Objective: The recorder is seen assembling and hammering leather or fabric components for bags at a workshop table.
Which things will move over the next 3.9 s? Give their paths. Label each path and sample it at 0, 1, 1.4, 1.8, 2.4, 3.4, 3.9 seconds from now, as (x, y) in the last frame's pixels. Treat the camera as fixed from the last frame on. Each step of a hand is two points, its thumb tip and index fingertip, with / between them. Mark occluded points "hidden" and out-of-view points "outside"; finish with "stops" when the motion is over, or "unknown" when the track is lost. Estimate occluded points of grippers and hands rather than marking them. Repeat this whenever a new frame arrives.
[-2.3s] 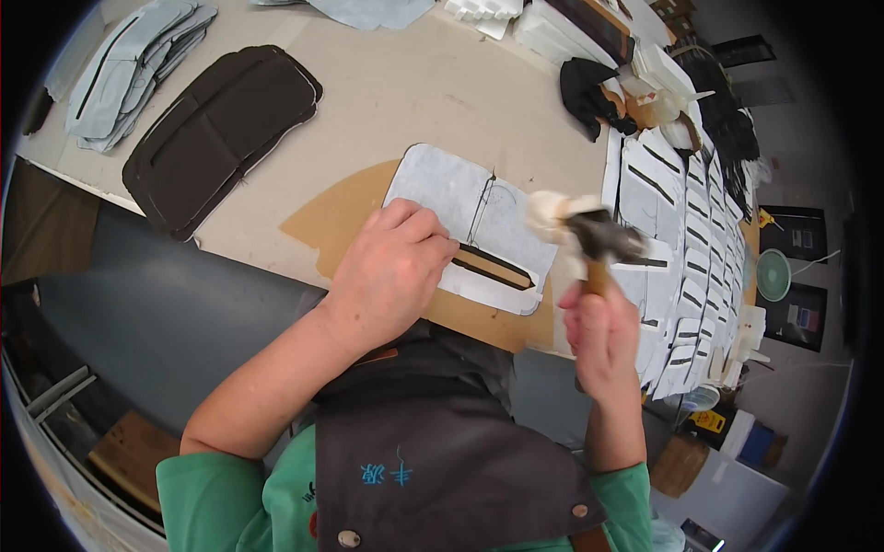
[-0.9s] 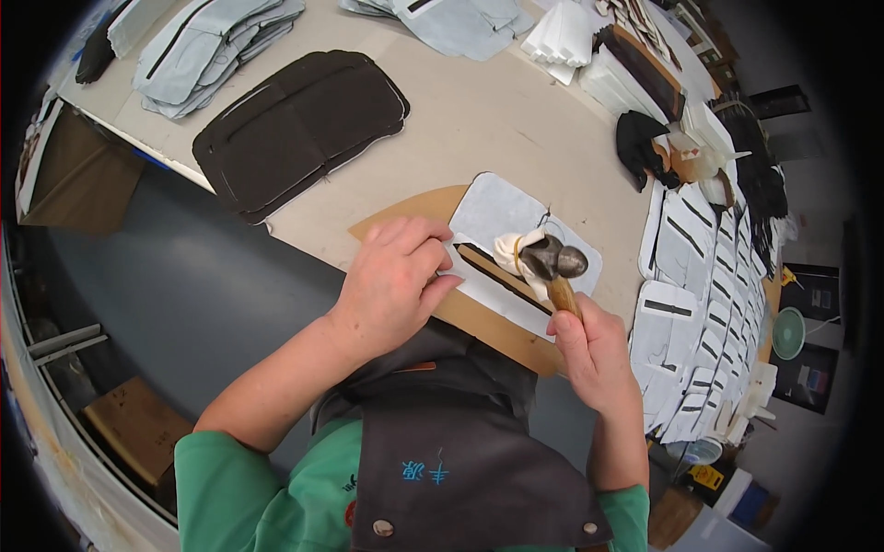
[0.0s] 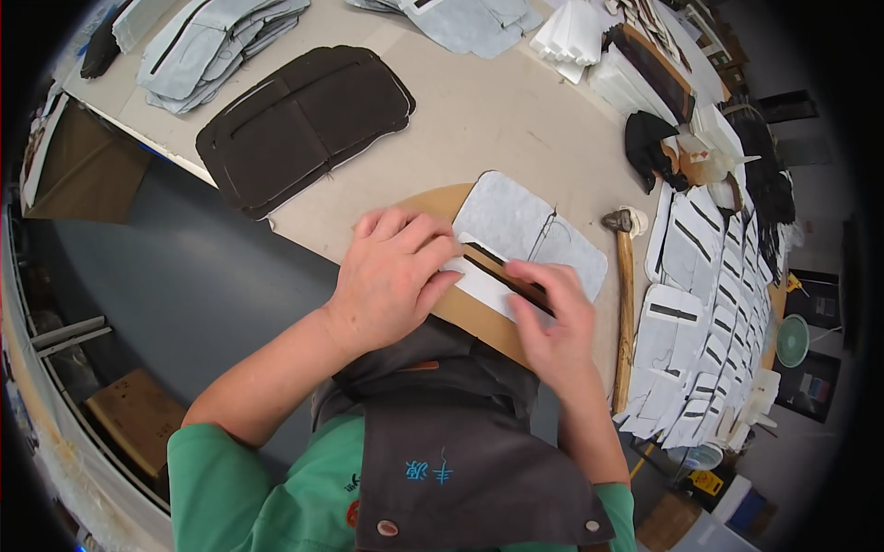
slotted brown panel with white backing: (525, 257) (520, 259) (519, 257) (546, 257) (512, 269) (512, 272) (508, 286)
left hand: (447, 273)/(461, 255) (435, 283)/(455, 254) (441, 281)/(453, 264) (462, 267)/(470, 249) (456, 194)/(455, 212) (462, 215)/(463, 223) (452, 232)/(447, 228)
right hand: (513, 301)/(515, 268) (536, 345)/(570, 299) (530, 333)/(560, 301) (582, 307)/(596, 311) (593, 267)/(591, 248) (605, 270)/(604, 254) (599, 274)/(605, 255)

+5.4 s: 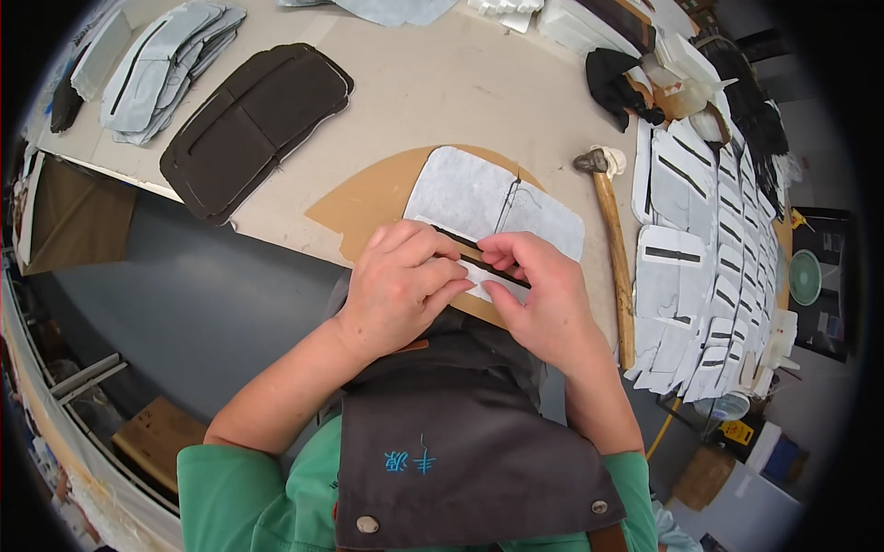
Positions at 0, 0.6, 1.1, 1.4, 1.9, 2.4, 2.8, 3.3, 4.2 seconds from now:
wooden-handled hammer with wrapped head: (615, 248) (615, 248) (615, 248) (615, 248) (615, 248) (615, 248) (615, 248) (615, 248) (621, 218)
slotted brown panel with white backing: (495, 225) (492, 222) (496, 226) (498, 230) (483, 219) (480, 251) (329, 124) (251, 134) (261, 128)
tan semicircular mat: (387, 204) (387, 204) (387, 204) (387, 204) (387, 204) (387, 204) (387, 204) (387, 204) (487, 212)
left hand: (459, 283)/(458, 274) (464, 287)/(467, 276) (456, 286)/(461, 276) (455, 287)/(466, 276) (440, 288)/(460, 271) (458, 297)/(468, 279) (303, 88)/(298, 84) (344, 164)/(346, 137) (474, 307)/(494, 263)
right hand: (489, 284)/(489, 250) (489, 277)/(476, 253) (492, 286)/(480, 254) (506, 285)/(507, 247) (498, 293)/(475, 278) (511, 322)/(520, 267) (540, 258)/(563, 209) (555, 211)/(570, 180) (600, 224)/(612, 220)

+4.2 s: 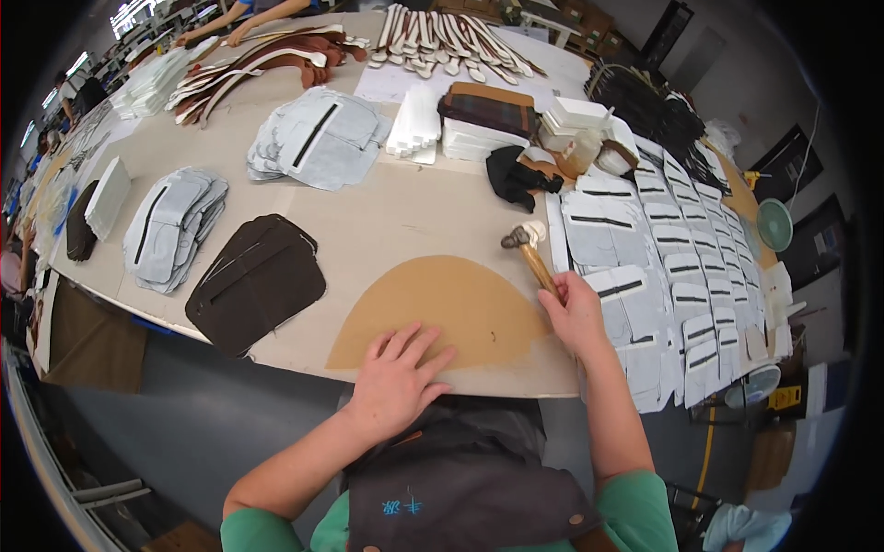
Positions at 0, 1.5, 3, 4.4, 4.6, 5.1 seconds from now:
slotted white-backed panel with loose thread: (624, 304) (603, 307) (442, 363) stops
tan semicircular mat: (435, 317) (440, 299) stops
left hand: (447, 392)/(453, 354) (438, 365)/(446, 348) (393, 348)/(385, 309) (482, 369)/(474, 357) (483, 371)/(480, 361) (483, 365)/(476, 355)
right hand: (540, 294)/(551, 286) (587, 350)/(582, 306) (458, 341)/(455, 328) (478, 351)/(465, 320) (477, 345)/(466, 314) (480, 351)/(470, 321)

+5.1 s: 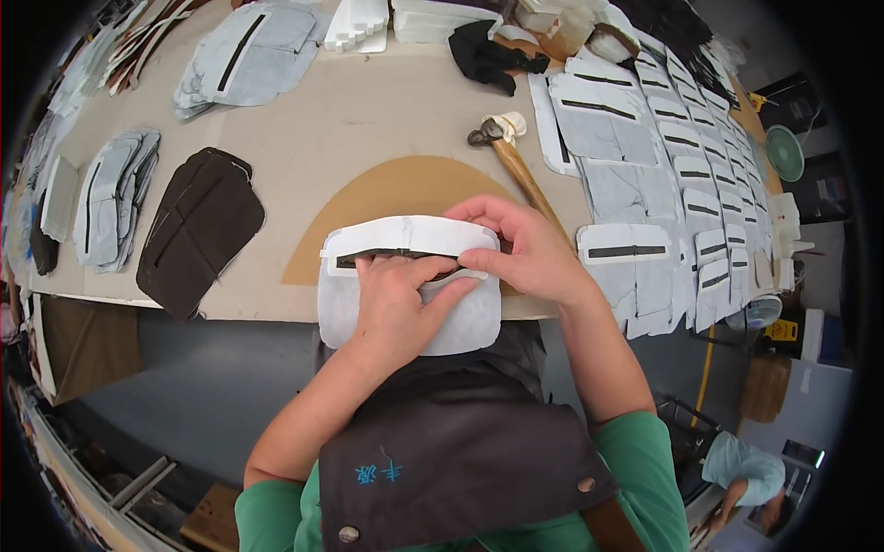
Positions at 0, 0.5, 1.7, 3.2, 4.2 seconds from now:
slotted white-backed panel with loose thread: (410, 284) (400, 279) (450, 315) (408, 274) (415, 280)
left hand: (464, 282)/(455, 270) (461, 284)/(456, 283) (456, 288)/(426, 263) (409, 212)/(411, 203) (351, 270)/(381, 250)
right hand: (460, 265)/(444, 227) (453, 253)/(444, 221) (463, 282)/(451, 223) (429, 278)/(420, 245) (406, 275)/(411, 262)

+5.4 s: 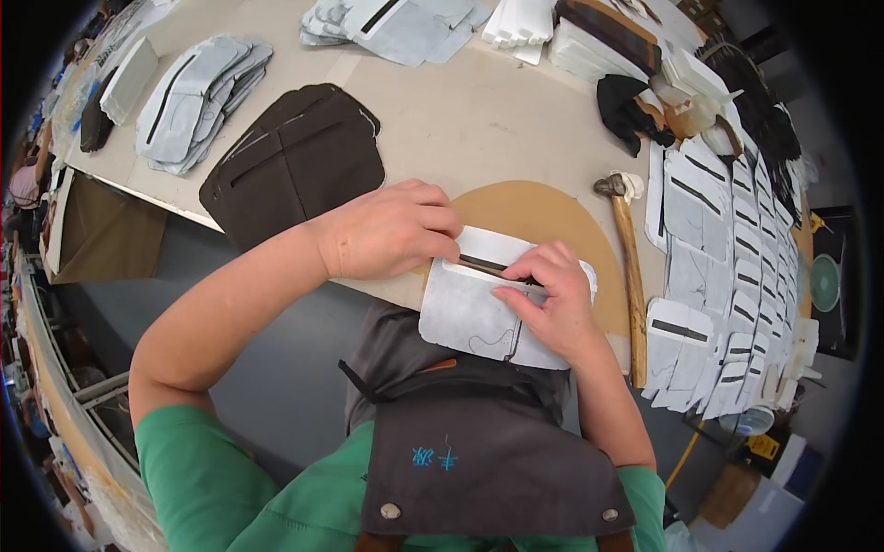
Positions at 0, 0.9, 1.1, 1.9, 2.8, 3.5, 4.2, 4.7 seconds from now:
slotted white-backed panel with loose thread: (500, 299) (501, 283) (495, 280) (489, 276) (494, 279) (506, 294) stops
left hand: (428, 256)/(442, 260) (493, 282)/(518, 234) (511, 298)/(537, 267) (523, 311)/(529, 304) (522, 296)/(528, 292) (467, 280)/(482, 248) (465, 276)/(469, 258) (497, 290)/(514, 266)
right hand: (498, 292)/(509, 279) (535, 290)/(540, 276) (550, 308)/(551, 291) (574, 308)/(564, 312) (591, 331)/(573, 320) (502, 278)/(503, 263) (508, 284)/(481, 257) (523, 291)/(526, 272)

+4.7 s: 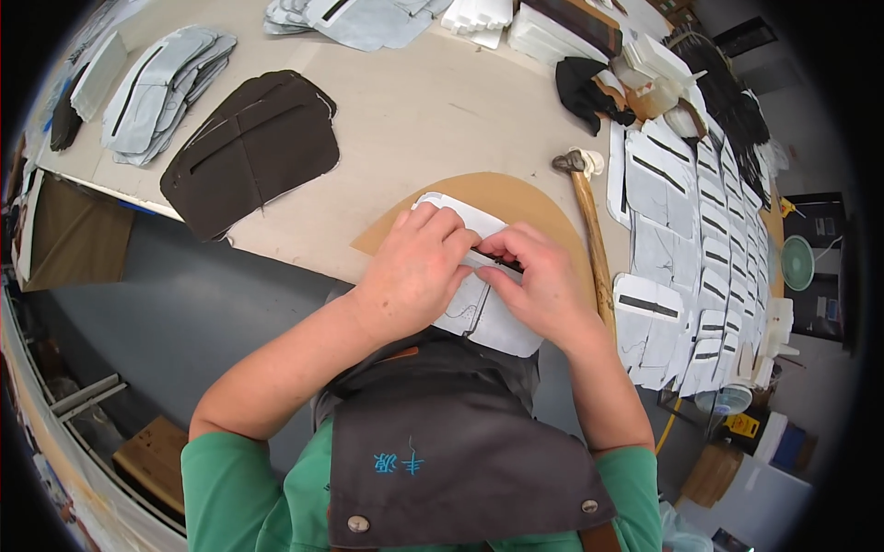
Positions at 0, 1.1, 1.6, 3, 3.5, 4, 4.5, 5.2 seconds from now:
left hand: (458, 271)/(473, 245) (455, 269)/(467, 256) (477, 284)/(491, 264) (465, 284)/(488, 269) (473, 286)/(487, 271) (476, 288)/(486, 274) (472, 293)/(479, 278) (437, 285)/(445, 265)
right hand: (484, 271)/(486, 251) (506, 281)/(488, 263) (512, 282)/(506, 270) (550, 309)/(543, 278) (546, 302)/(544, 275) (507, 294)/(492, 268) (511, 294)/(499, 272) (515, 299)/(499, 272)

